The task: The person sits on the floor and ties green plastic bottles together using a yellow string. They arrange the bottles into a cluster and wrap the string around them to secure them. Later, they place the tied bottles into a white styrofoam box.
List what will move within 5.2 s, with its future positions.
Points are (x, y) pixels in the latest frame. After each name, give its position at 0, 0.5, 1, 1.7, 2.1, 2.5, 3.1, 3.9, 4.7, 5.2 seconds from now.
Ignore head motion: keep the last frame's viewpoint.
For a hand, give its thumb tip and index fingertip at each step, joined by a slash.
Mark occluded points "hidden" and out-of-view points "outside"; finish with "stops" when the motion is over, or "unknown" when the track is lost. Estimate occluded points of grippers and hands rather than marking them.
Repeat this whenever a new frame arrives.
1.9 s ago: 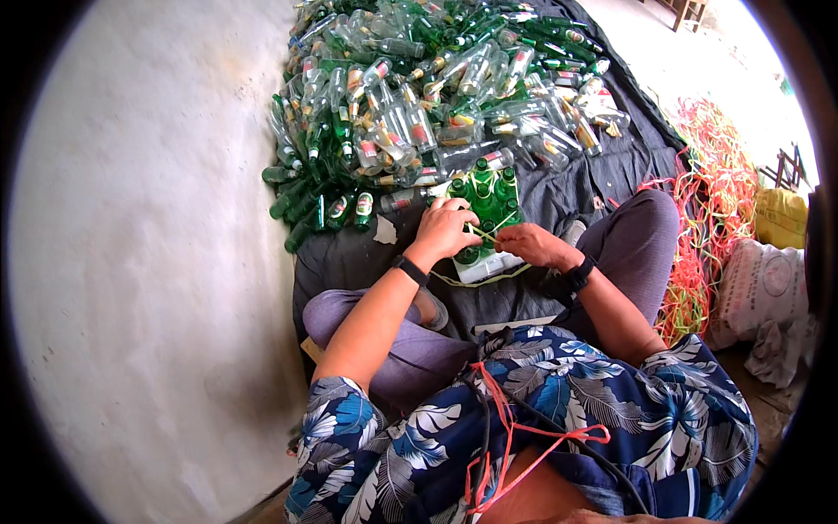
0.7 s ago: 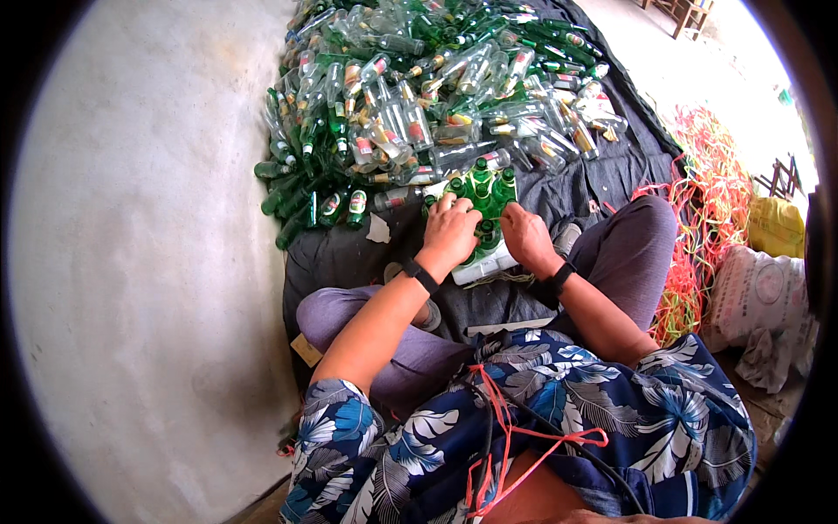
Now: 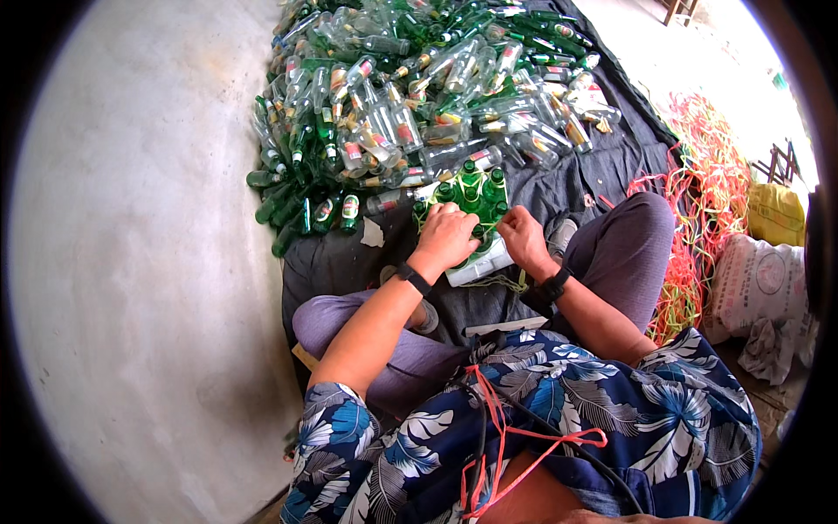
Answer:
yellow string: (482, 220) (452, 223) (448, 225) (461, 206) (460, 208) (460, 205) (461, 203) (469, 202) (465, 222) (471, 222)
left hand: (477, 243)/(474, 226) (425, 213)/(408, 212) (419, 222)/(419, 226) (477, 235)/(474, 232) (475, 236)/(472, 233) (473, 236)/(471, 232) (468, 236)/(462, 237) (463, 225)/(464, 222) (453, 203)/(452, 200) (460, 195)/(463, 190)
right hand: (501, 225)/(507, 221) (499, 227)/(493, 203) (489, 235)/(483, 215) (481, 243)/(486, 217) (477, 240)/(485, 219) (478, 240)/(487, 220) (473, 242)/(484, 221) (479, 241)/(486, 219) (479, 250)/(482, 259) (482, 243)/(474, 253)

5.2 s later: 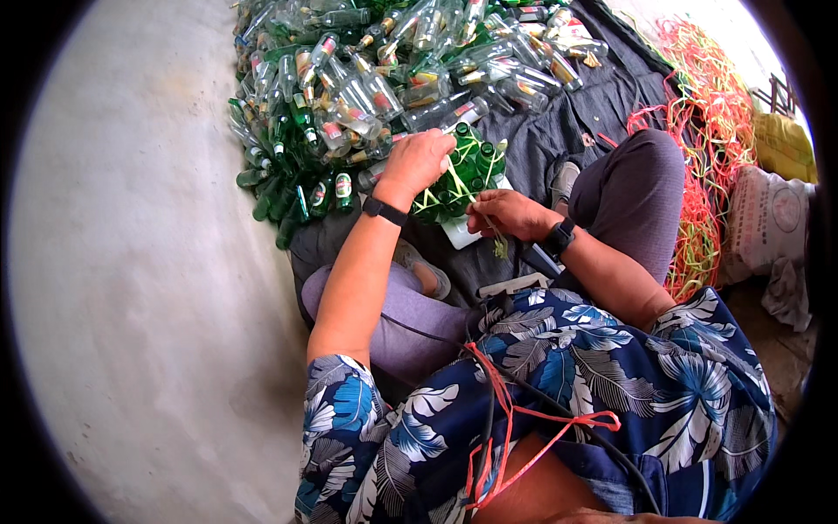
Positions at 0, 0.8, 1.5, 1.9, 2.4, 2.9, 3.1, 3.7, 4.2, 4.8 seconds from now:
yellow string: (460, 183) (459, 177) (463, 176) (464, 182) (462, 182) (464, 182) (465, 182) (453, 173) (451, 173) (438, 170)
left hand: (443, 157)/(444, 152) (454, 142)/(458, 144) (456, 147)/(456, 141) (449, 148)/(459, 148) (459, 160)/(462, 151) (459, 162)/(460, 152) (459, 164)/(461, 152) (465, 198)/(468, 196) (476, 202)/(472, 202) (486, 184)/(482, 184)
right hand: (476, 203)/(469, 214) (475, 209)/(468, 218) (489, 210)/(483, 211) (498, 203)/(492, 211) (498, 201)/(488, 203) (500, 204)/(499, 204) (504, 205)/(502, 206) (502, 207)/(499, 210) (505, 213)/(502, 217) (513, 202)/(515, 204)

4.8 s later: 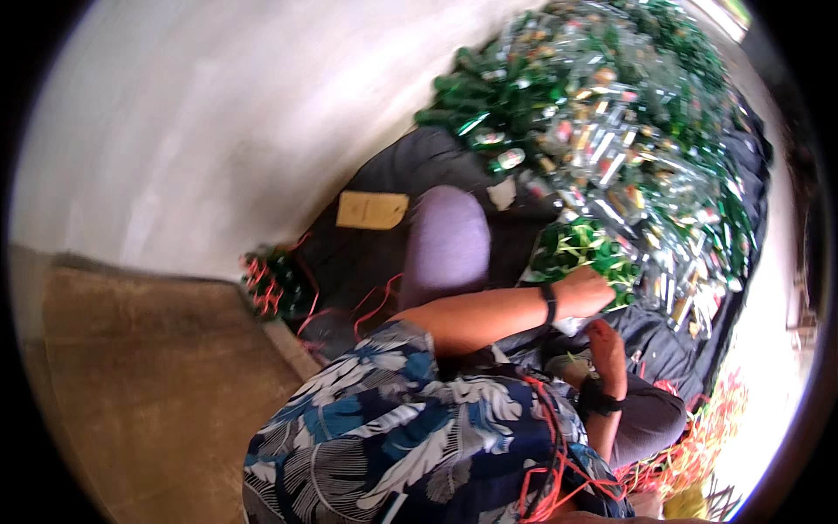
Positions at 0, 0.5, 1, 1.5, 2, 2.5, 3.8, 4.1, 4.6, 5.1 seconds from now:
yellow string: (589, 254) (578, 251) (581, 250) (580, 253) (582, 253) (584, 252) (587, 262) (590, 268) (579, 265) (594, 272)
left hand: (597, 301)/(596, 298) (601, 298)/(596, 297) (597, 296)/(594, 294) (597, 298)/(594, 295) (598, 301)/(595, 297) (598, 300)/(599, 299) (582, 301)/(592, 292) (581, 239)/(578, 226) (559, 227)/(546, 222) (598, 280)/(590, 269)
right hand: (591, 329)/(587, 331) (596, 329)/(590, 330) (605, 308)/(598, 312) (615, 294)/(607, 300) (620, 299)/(620, 303) (617, 308)/(617, 309) (597, 306)/(592, 297) (597, 307)/(593, 298) (587, 312)/(583, 298) (585, 308)/(582, 313)

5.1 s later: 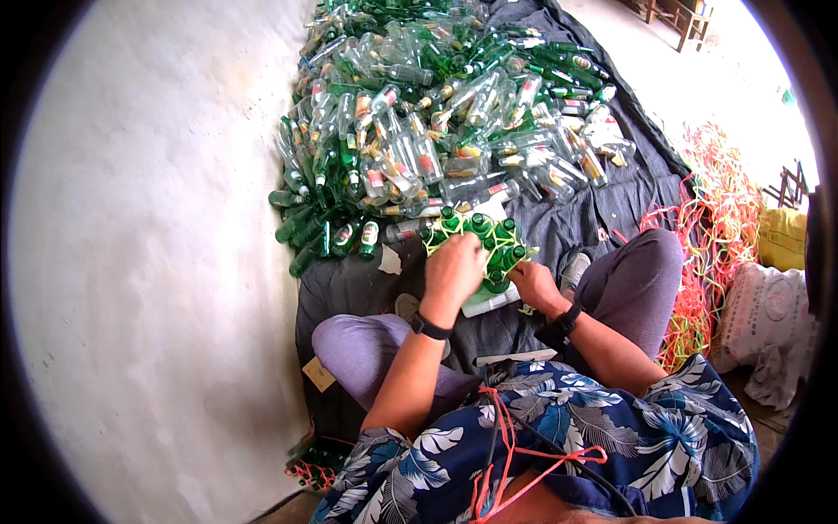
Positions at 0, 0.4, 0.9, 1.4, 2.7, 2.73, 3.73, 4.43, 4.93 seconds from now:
yellow string: (484, 248) (474, 244) (474, 246) (465, 238) (495, 252) stops
left hand: (486, 254)/(474, 253) (505, 269)/(505, 267) (507, 271)/(508, 272) (506, 266)/(500, 268) (480, 246)/(477, 246) (480, 245)/(477, 245) (487, 233)/(487, 231) (488, 232)/(485, 231) (496, 248)/(491, 240)

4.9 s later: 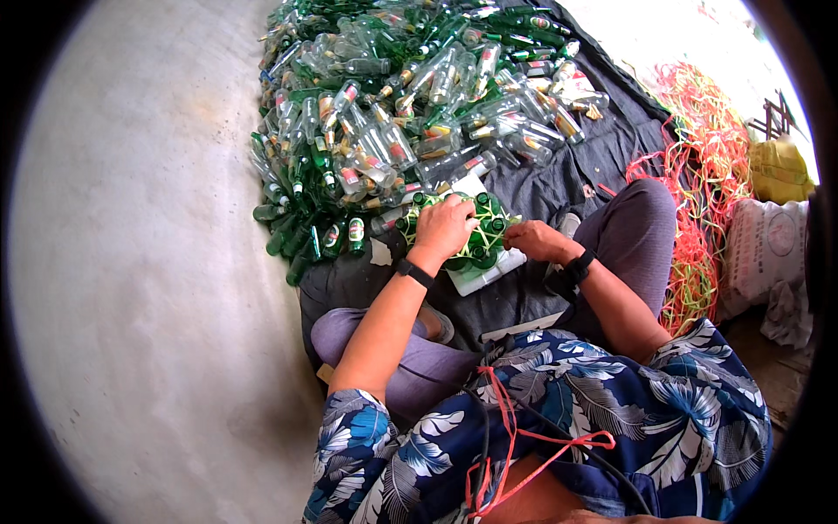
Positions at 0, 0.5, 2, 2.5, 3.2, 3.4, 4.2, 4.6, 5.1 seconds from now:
yellow string: (477, 231) (437, 223) stops
left hand: (476, 223)/(469, 217) (487, 234)/(488, 234) (488, 218)/(484, 218) stops
right hand: (511, 246)/(507, 247) (506, 236)/(508, 237) (500, 210)/(500, 210) (497, 213)/(495, 211) (495, 211)/(493, 208) (497, 211)/(494, 208) (494, 215)/(497, 217) (489, 213)/(491, 219) (487, 212)/(500, 216)

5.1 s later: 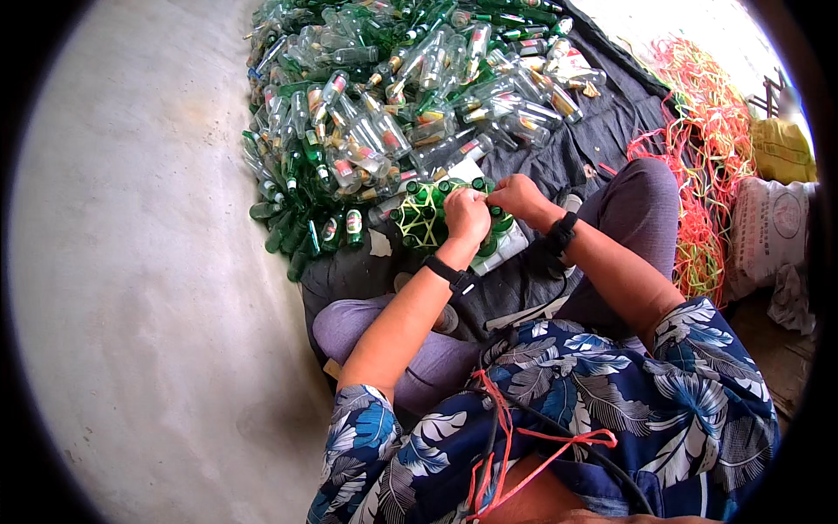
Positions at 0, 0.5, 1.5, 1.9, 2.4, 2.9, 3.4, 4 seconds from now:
yellow string: (435, 212) (434, 213) (433, 214) (436, 208) (437, 208) (439, 208) (472, 215) (468, 215)
left hand: (482, 197)/(483, 202) (482, 198)/(484, 200) (487, 207)/(488, 202) (502, 215)/(497, 199) (511, 203)/(502, 194) (500, 208)/(494, 204) (446, 223)/(445, 208) (446, 225)/(448, 226)
right hand: (485, 198)/(498, 202) (503, 206)/(498, 203) (502, 200)/(505, 205) (513, 194)/(510, 193) (515, 189)/(517, 190) (521, 200)/(521, 202) (515, 152)/(511, 151) (506, 152)/(507, 149)

